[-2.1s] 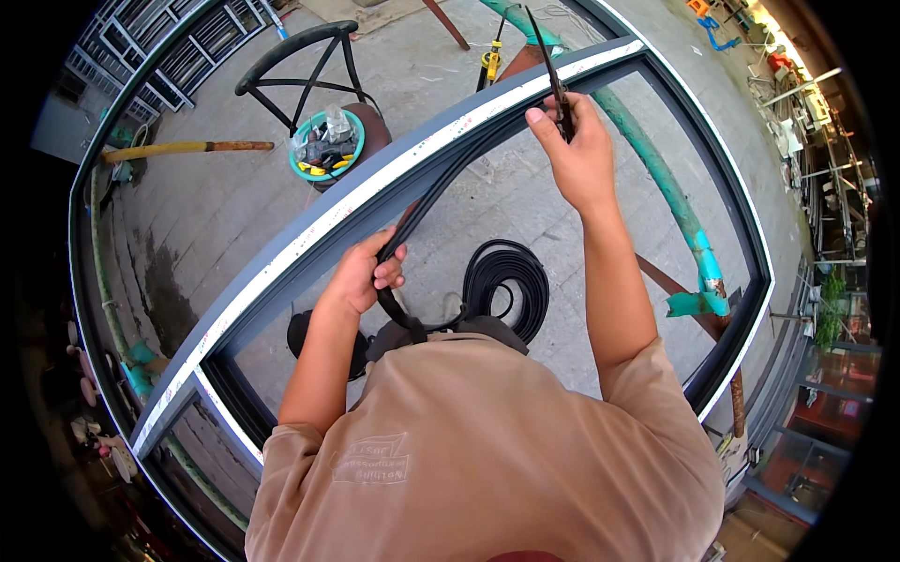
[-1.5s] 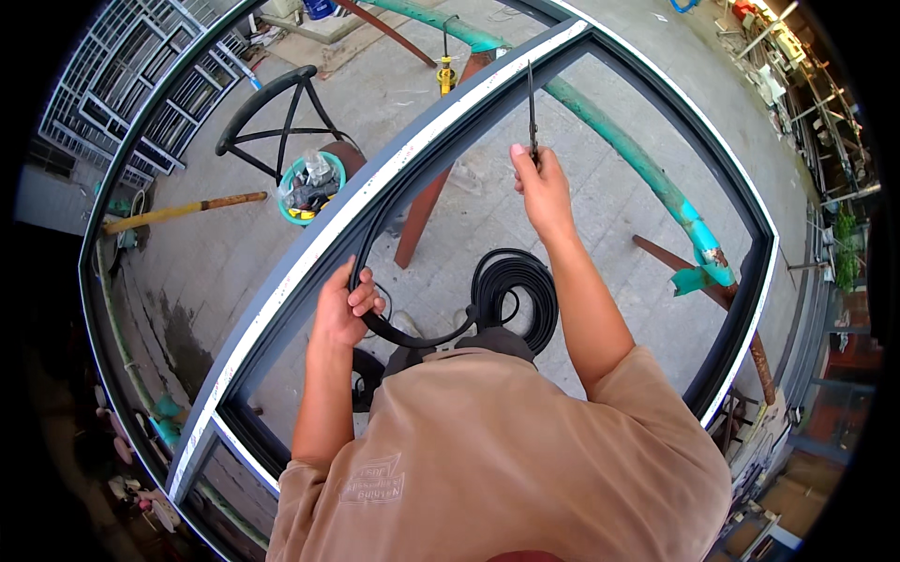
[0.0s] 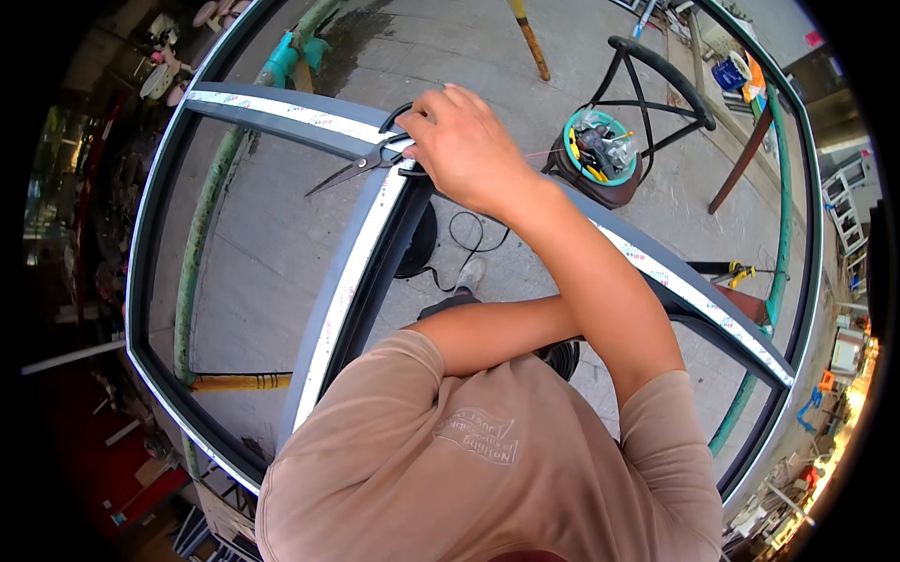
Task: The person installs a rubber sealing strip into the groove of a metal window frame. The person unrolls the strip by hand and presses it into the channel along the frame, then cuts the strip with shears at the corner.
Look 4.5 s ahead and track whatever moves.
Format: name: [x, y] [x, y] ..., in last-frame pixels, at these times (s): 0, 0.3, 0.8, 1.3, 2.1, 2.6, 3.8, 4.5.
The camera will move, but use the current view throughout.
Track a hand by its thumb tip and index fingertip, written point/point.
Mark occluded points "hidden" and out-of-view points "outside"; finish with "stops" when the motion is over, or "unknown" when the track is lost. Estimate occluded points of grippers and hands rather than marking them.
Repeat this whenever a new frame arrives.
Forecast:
black-handled metal shears: [373, 159] [395, 153] stops
black rubber sealing strip: hidden [586, 321] [619, 289] [616, 294] [622, 275] [621, 271] [627, 274] [629, 271]
left hand: [642, 302]/[637, 302] [636, 282]/[626, 304] [637, 272]/[621, 295] [629, 279]/[619, 303] [631, 261]/[620, 281] [627, 253]/[619, 274] [623, 246]/[616, 268] [624, 242]/[617, 263]
right hand: [416, 151]/[412, 129] [633, 244]/[653, 215] [730, 340]/[761, 314] [730, 331]/[752, 307] [738, 333]/[757, 306] [736, 343]/[765, 308] [705, 311]/[730, 283] [720, 316]/[743, 287]

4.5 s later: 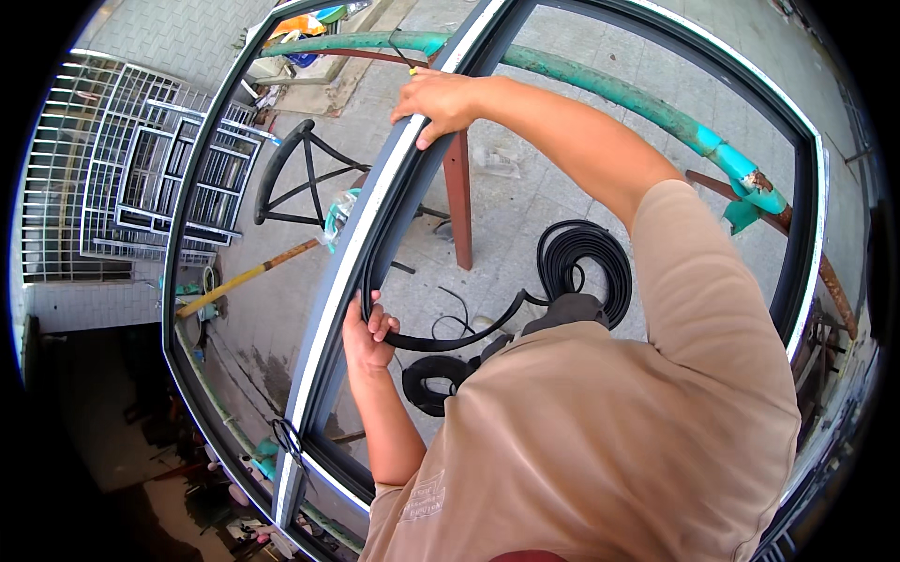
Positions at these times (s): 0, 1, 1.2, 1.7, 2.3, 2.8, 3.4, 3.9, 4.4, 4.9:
right hand: [424, 154]/[394, 122] [392, 219]/[367, 184] [387, 232]/[362, 193] [377, 251]/[354, 213] [372, 273]/[344, 238] [401, 207]/[366, 178] [426, 175]/[439, 150] [419, 163]/[423, 152] [432, 123]/[438, 130] [420, 147]/[424, 151]

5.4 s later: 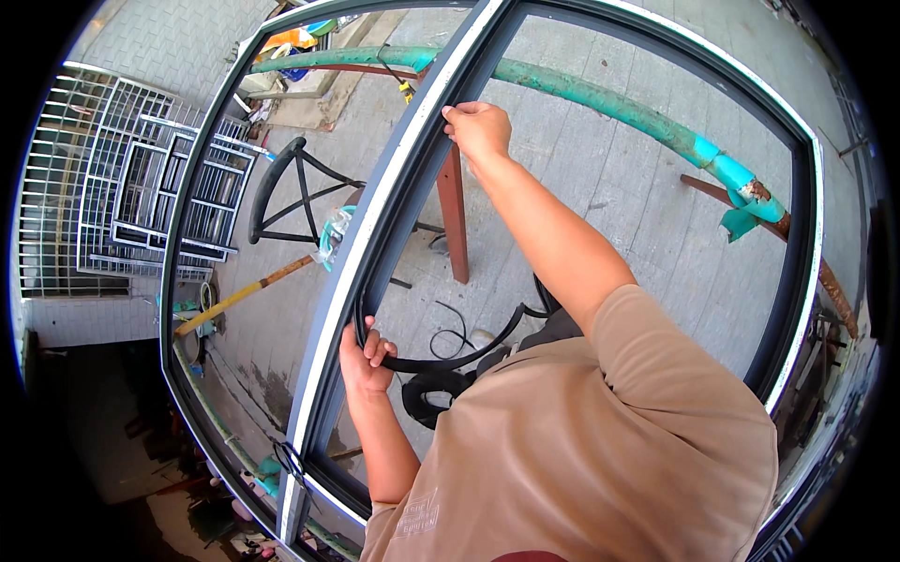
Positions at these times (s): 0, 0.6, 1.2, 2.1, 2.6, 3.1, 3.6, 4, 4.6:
black rubber sealing strip: [360, 327] [362, 326] [374, 319] [409, 345] [388, 380] [394, 368] [382, 372] [384, 379] [350, 390]
left hand: [352, 320]/[368, 321] [354, 317]/[371, 317] [363, 308]/[387, 307] [430, 347]/[426, 346] [378, 380]/[400, 383] [403, 367]/[417, 375] [382, 381]/[427, 405] [393, 396]/[410, 397] [355, 414]/[362, 403]
right hand: [446, 111]/[454, 113] [424, 133]/[433, 113] [378, 296]/[330, 276] [374, 286]/[342, 261] [373, 282]/[340, 256] [375, 280]/[339, 257] [382, 350]/[386, 343] [368, 361]/[376, 372] [343, 353]/[362, 364]

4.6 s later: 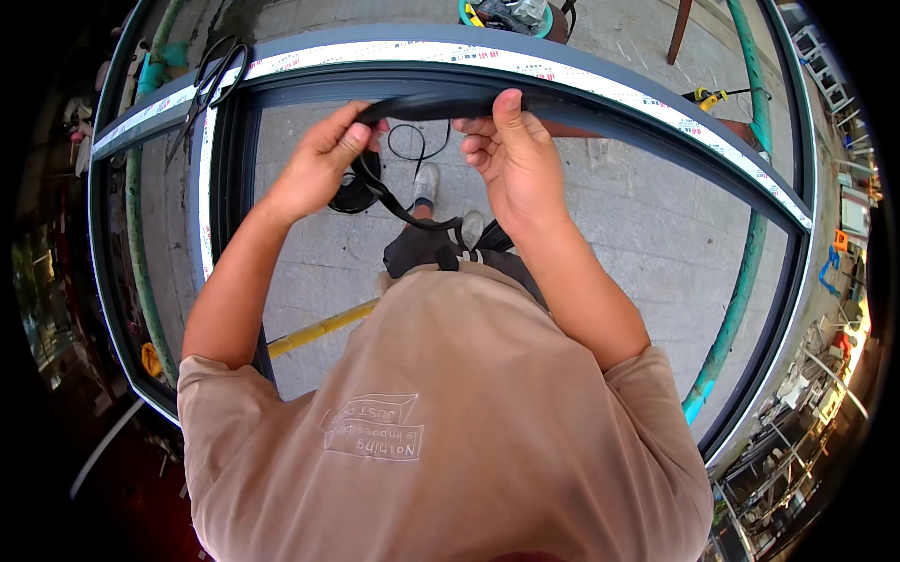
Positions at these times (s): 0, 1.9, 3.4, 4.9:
black rubber sealing strip: [415, 107] [344, 15] [384, 90] [395, 85]
left hand: [366, 127]/[380, 124] [291, 8]/[292, 6] [360, 86]/[347, 114] [371, 87]/[360, 111]
right hand: [507, 95]/[475, 117] [437, 261]/[435, 234] [594, 106]/[622, 62] [551, 109]/[583, 48]

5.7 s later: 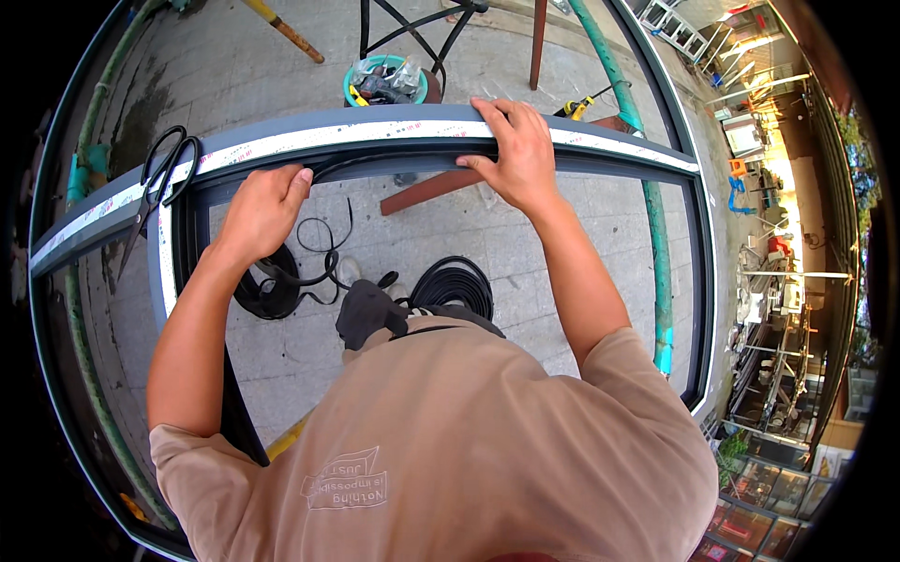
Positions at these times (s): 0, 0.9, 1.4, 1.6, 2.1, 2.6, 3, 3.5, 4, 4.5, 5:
left hand: [308, 172]/[296, 195] [308, 172]/[294, 193] [310, 165]/[299, 188] [310, 165]/[299, 188] [313, 164]/[305, 184] [314, 168]/[304, 188] [315, 165]/[305, 189] [316, 161]/[311, 185] [313, 160]/[307, 184] [309, 159]/[302, 184] [306, 162]/[300, 186]
right hand: [469, 157]/[478, 101] [453, 168]/[463, 100] [434, 158]/[447, 99] [399, 164]/[408, 99] [381, 164]/[389, 100] [361, 167]/[365, 100] [356, 167]/[368, 101] [336, 166]/[344, 102] [400, 163]/[406, 99] [399, 163]/[408, 102] [420, 160]/[436, 102]

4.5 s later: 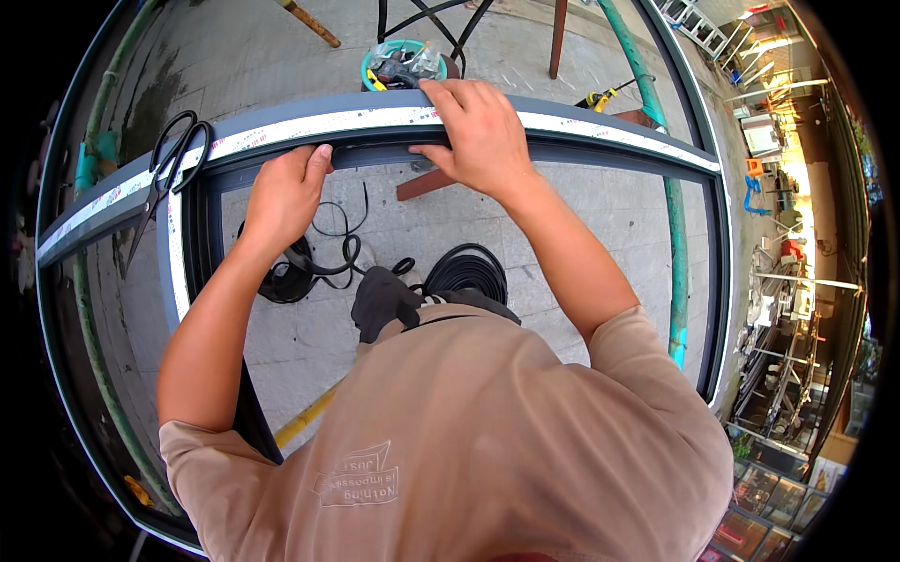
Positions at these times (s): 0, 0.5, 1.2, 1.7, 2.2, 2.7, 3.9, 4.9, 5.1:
black rubber sealing strip: [346, 146] [344, 145] [344, 149] [341, 153] [331, 154] [312, 172] [290, 210] [264, 188] [264, 180]
left hand: [327, 143]/[320, 169] [324, 147]/[317, 172] [322, 152]/[315, 173] [315, 155]/[308, 172] [307, 153]/[301, 177] [299, 165]/[297, 187] [288, 239]/[287, 242] [254, 213]/[260, 234] [252, 206]/[258, 231]
right hand: [421, 150]/[432, 87] [443, 148]/[461, 89] [498, 152]/[498, 90] [490, 151]/[496, 95] [482, 153]/[489, 95] [395, 177]/[398, 96] [361, 156]/[342, 84] [341, 164]/[334, 88] [335, 161]/[337, 89]

